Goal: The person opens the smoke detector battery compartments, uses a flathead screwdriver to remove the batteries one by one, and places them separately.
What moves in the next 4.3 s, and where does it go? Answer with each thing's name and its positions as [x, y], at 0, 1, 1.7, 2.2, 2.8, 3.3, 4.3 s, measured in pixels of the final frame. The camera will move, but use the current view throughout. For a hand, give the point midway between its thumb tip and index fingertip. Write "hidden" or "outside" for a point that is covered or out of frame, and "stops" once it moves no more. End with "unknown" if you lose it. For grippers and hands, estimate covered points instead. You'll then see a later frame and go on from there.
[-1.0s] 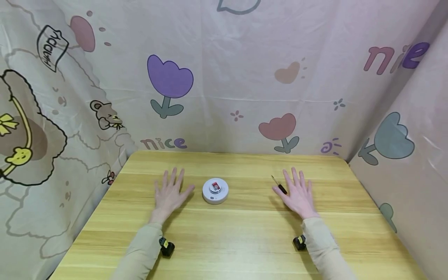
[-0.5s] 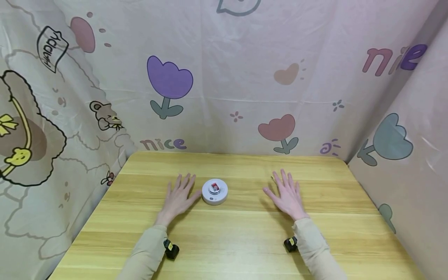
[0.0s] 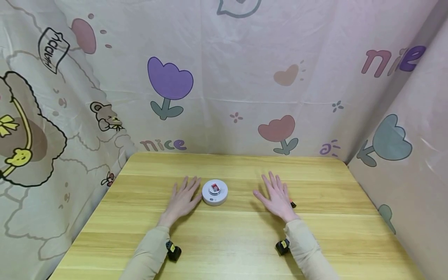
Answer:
round white smoke detector: [215, 192] [215, 192] [225, 198] [232, 200] [235, 203] stops
left hand: [196, 188] [202, 195] [213, 201] [221, 204] [225, 205] stops

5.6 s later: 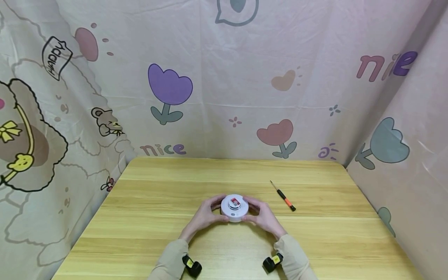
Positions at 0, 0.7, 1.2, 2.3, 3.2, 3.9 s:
right hand: [238, 210] [238, 209] [240, 206] [240, 205] stops

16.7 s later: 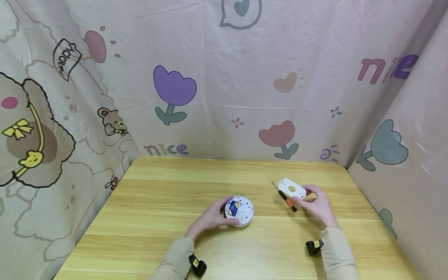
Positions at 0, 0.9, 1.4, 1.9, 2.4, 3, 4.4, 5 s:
white oblong cover plate: [292, 189] [305, 189] [307, 192] stops
right hand: [295, 195] [308, 195] [309, 197] [309, 200] [310, 198] [305, 196] [286, 205] [283, 205]

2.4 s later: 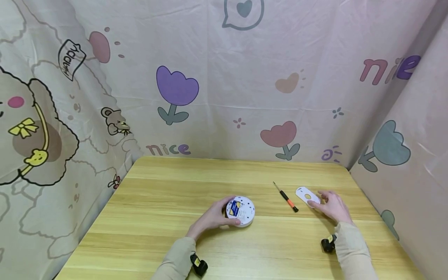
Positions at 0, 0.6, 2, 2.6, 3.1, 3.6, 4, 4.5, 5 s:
right hand: [311, 199] [307, 197] [287, 205] [284, 205] [285, 205] [286, 205] [285, 204] [282, 200] [283, 199]

